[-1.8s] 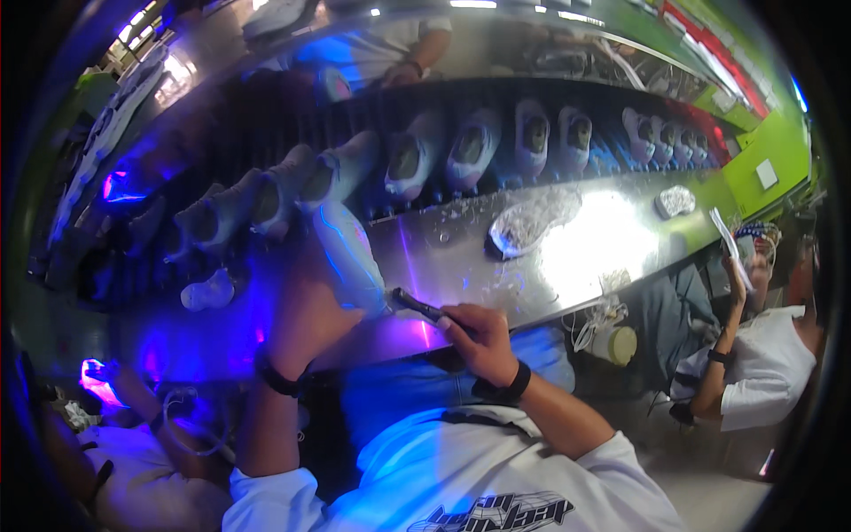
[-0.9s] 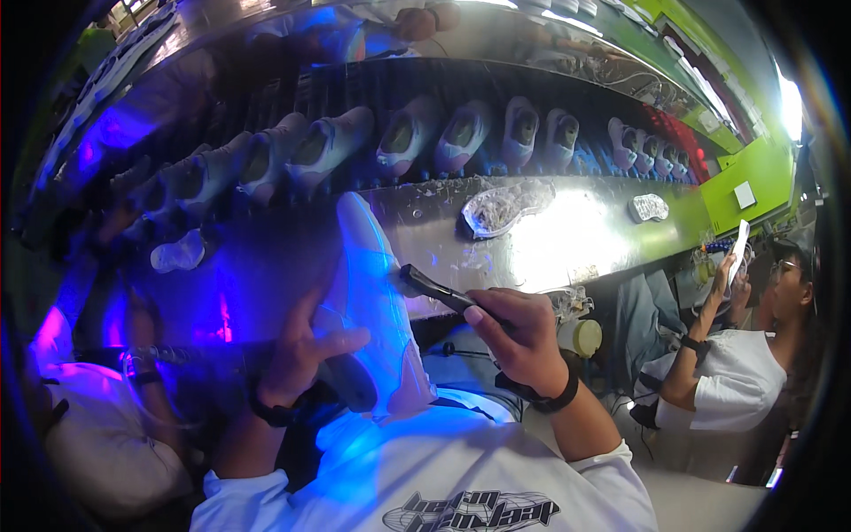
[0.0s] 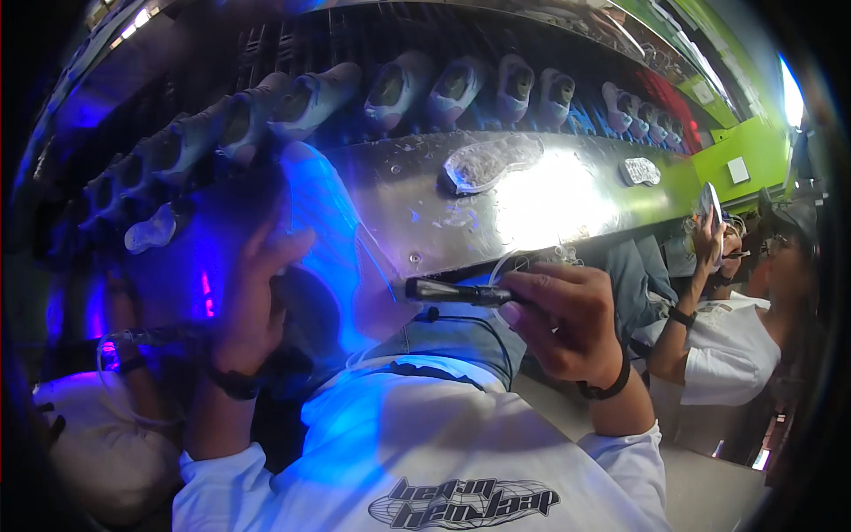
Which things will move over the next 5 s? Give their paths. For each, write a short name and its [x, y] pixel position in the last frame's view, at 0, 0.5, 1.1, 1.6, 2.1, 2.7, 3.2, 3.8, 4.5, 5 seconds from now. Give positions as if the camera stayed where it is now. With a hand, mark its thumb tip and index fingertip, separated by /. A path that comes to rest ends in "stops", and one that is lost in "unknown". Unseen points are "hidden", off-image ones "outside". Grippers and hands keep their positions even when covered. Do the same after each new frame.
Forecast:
black glue brush: [455, 293] [466, 251] [477, 218] [482, 238] [505, 231] [637, 250] [612, 264] [622, 273] [450, 246] [377, 238]
white and lilac shoe upper: [339, 253] [348, 262] [346, 248] [349, 254] [390, 279] [592, 134] [600, 104] stops
white and lilac shoe upper: [556, 100] [556, 100] [556, 100] [556, 100] [556, 100] [556, 100] [556, 100] [512, 94] [301, 209] [322, 304]
left hand: [300, 237]/[300, 193] [308, 256]/[317, 226] [296, 273]/[348, 289] [326, 282]/[352, 323] [359, 250]/[409, 264] [616, 117]/[602, 105] [610, 100]/[599, 91] [540, 65]/[533, 69] [351, 250]/[319, 185] [341, 314]/[312, 273]
right hand: [508, 309]/[505, 285] [540, 266]/[537, 235] [550, 228]/[539, 192] [526, 251]/[521, 216] [532, 242]/[524, 235] [636, 271]/[631, 263] [616, 277]/[611, 277] [623, 292]/[616, 288] [474, 273]/[468, 280] [396, 251]/[400, 263]

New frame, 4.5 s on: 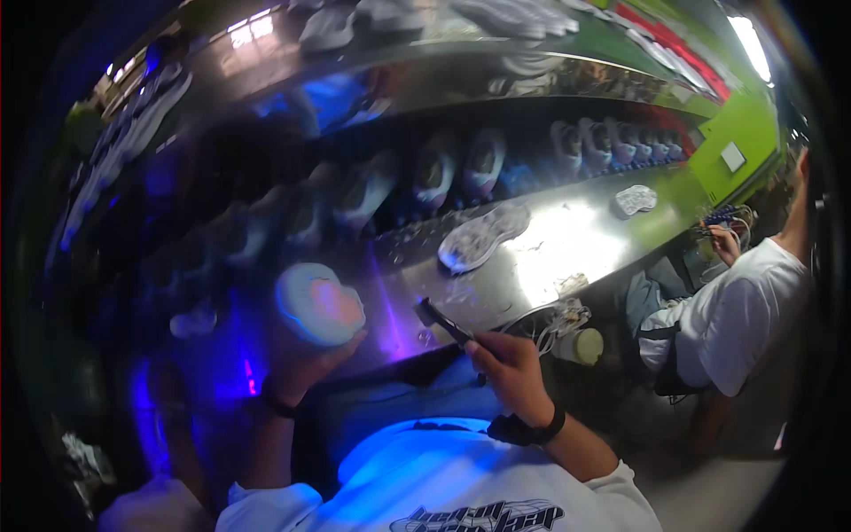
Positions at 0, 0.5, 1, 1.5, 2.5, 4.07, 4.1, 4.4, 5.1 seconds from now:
black glue brush: [447, 325] [387, 324] [384, 364] [390, 378] [444, 348] [406, 297] [404, 296] [414, 305] [429, 363]
white and lilac shoe upper: [320, 305] [347, 385] [353, 391] [353, 387] [392, 336] [364, 349] [366, 352] [384, 371] [372, 367]
left hand: [360, 339]/[326, 288] [362, 393]/[331, 361] [356, 395]/[333, 377] [360, 393]/[336, 371] [378, 357]/[364, 301] [357, 387]/[322, 310] [362, 397]/[330, 317] [381, 430]/[350, 336] [367, 418]/[338, 322]
right hand: [470, 344]/[468, 351] [404, 334]/[411, 343] [403, 367]/[404, 366] [410, 388]/[415, 390] [478, 360]/[472, 341] [431, 319]/[430, 314] [432, 315]/[432, 311] [445, 320]/[446, 313] [459, 374]/[455, 355]

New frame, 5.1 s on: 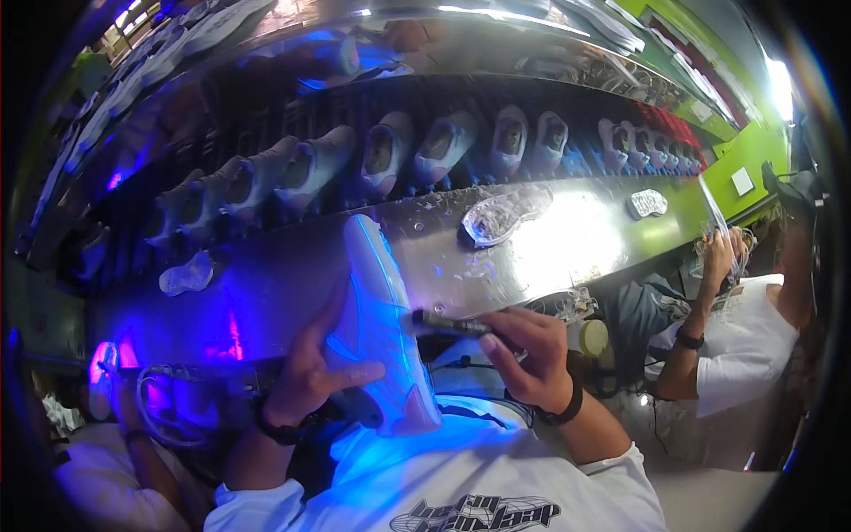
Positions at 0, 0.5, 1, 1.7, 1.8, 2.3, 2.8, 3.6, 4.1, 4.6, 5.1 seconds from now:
black glue brush: [452, 325] [451, 331] [481, 347] [518, 286] [519, 284] [511, 268] [521, 282] [635, 291] [615, 291] [614, 295] [496, 291]
white and lilac shoe upper: [382, 330] [377, 312] [368, 302] [397, 314] [393, 309] [376, 304] [387, 321] [614, 150] [591, 143] stops
white and lilac shoe upper: [548, 144] [548, 144] [548, 144] [548, 144] [548, 144] [548, 144] [548, 144] [549, 151] [550, 153] [504, 140] [328, 228]
left hand: [381, 376]/[359, 273] [364, 339]/[344, 262] [347, 294]/[332, 238] [382, 360]/[364, 281] [388, 367]/[378, 298] [374, 335]/[408, 356] [410, 325]/[437, 340] [626, 149]/[614, 121] [590, 131]/[578, 124] [513, 104]/[521, 112] [378, 268]/[344, 207]
right hand: [482, 338]/[479, 319] [487, 345]/[483, 326] [526, 357]/[524, 338] [580, 295]/[576, 265] [579, 289]/[574, 256] [555, 280]/[548, 251] [547, 293]/[537, 285] [642, 309]/[633, 308] [620, 306]/[616, 306] [618, 315]/[611, 311] [511, 318]/[508, 314]

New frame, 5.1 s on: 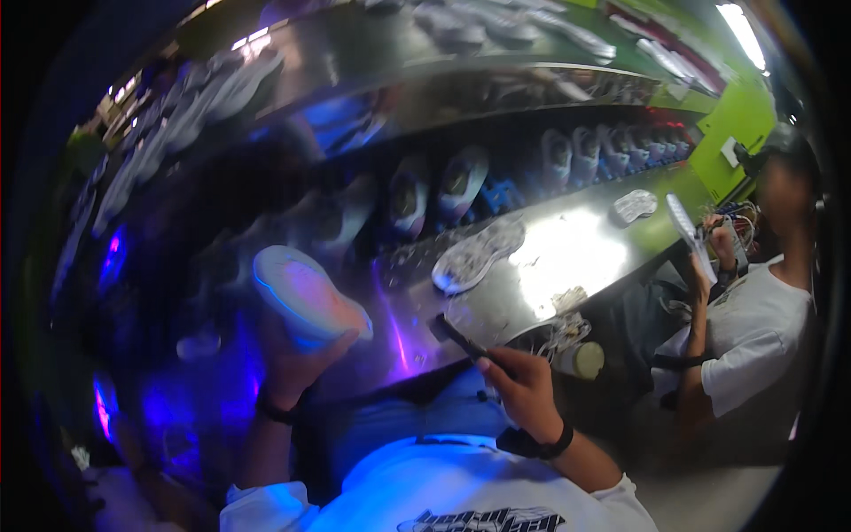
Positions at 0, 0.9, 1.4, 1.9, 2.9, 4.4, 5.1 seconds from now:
black glue brush: [463, 340] [363, 358] [362, 370] [375, 412] [389, 362] [372, 345] [398, 371]
white and lilac shoe upper: [308, 298] [338, 411] [335, 414] [338, 410] [348, 352] [334, 368] [352, 385]
left hand: [346, 335]/[307, 286] [347, 417]/[315, 397] [349, 422]/[314, 402] [348, 410]/[318, 388] [341, 376]/[320, 330] [317, 389]/[297, 333] [333, 415]/[316, 348]
right hand: [479, 364]/[479, 360] [381, 367]/[389, 376] [379, 379]/[384, 376] [395, 421]/[399, 416] [421, 369]/[412, 352] [397, 364]/[399, 355] [428, 385]/[427, 371]

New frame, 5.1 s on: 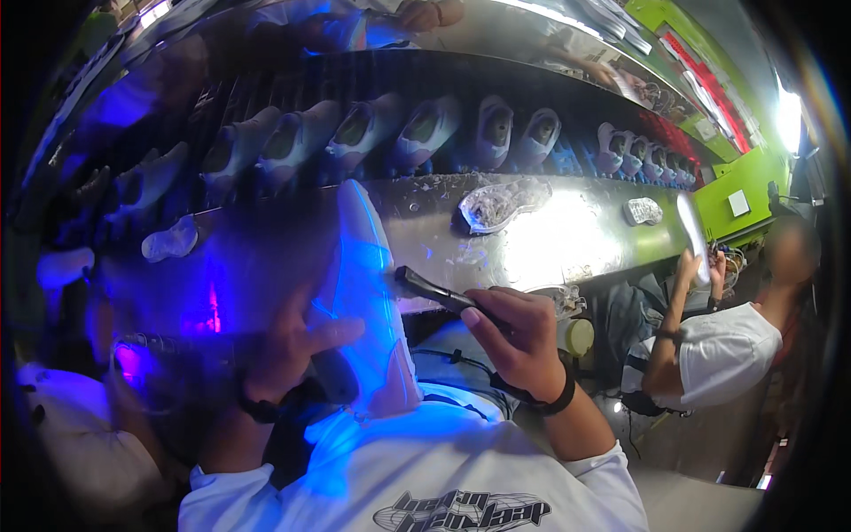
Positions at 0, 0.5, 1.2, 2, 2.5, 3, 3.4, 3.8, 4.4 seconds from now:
black glue brush: [436, 293] [454, 341] [485, 292] [494, 263] [513, 270] [615, 272] [606, 293] [603, 294] [555, 293]
white and lilac shoe upper: [368, 299] [350, 272] [386, 284] [381, 284] [406, 288] [592, 200] [606, 137] [591, 145] [591, 145]
white and lilac shoe upper: [537, 138] [537, 138] [537, 138] [537, 138] [537, 138] [537, 138] [535, 141] [534, 144] [431, 163]
left hand: [355, 329]/[342, 250] [328, 274]/[318, 213] [348, 314]/[341, 245] [339, 300]/[398, 316] [424, 372]/[430, 332] [555, 179]/[556, 179] [596, 147]/[592, 123] [538, 135]/[535, 117] [446, 113]/[454, 120]
right hand: [467, 314]/[466, 299] [493, 354]/[489, 334] [544, 308]/[543, 283] [538, 281]/[534, 253] [538, 286]/[529, 279] [619, 292]/[610, 287] [612, 309]/[604, 306] [603, 309]/[599, 306] [560, 318]/[557, 310]

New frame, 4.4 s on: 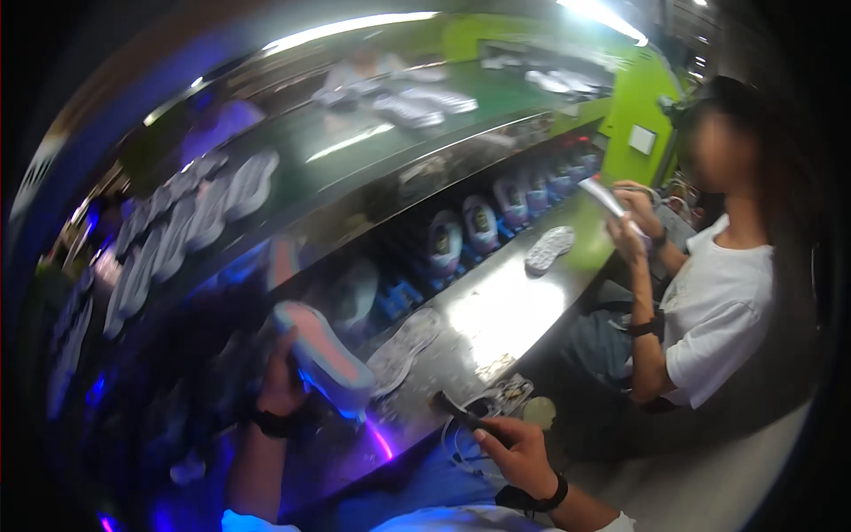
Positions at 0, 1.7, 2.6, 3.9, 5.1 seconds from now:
black glue brush: [463, 416] [341, 473] [369, 490] [335, 452] [356, 485]
white and lilac shoe upper: [326, 356] [318, 501] [320, 476] [268, 428] [315, 482]
left hand: [294, 331]/[312, 324] [336, 506]/[303, 493] [330, 482]/[295, 457] [296, 465]/[259, 417] [305, 501]/[289, 463]
right hand: [475, 436]/[477, 426] [357, 478]/[365, 477] [387, 503]/[385, 491] [350, 461]/[350, 451] [376, 489]/[376, 477]

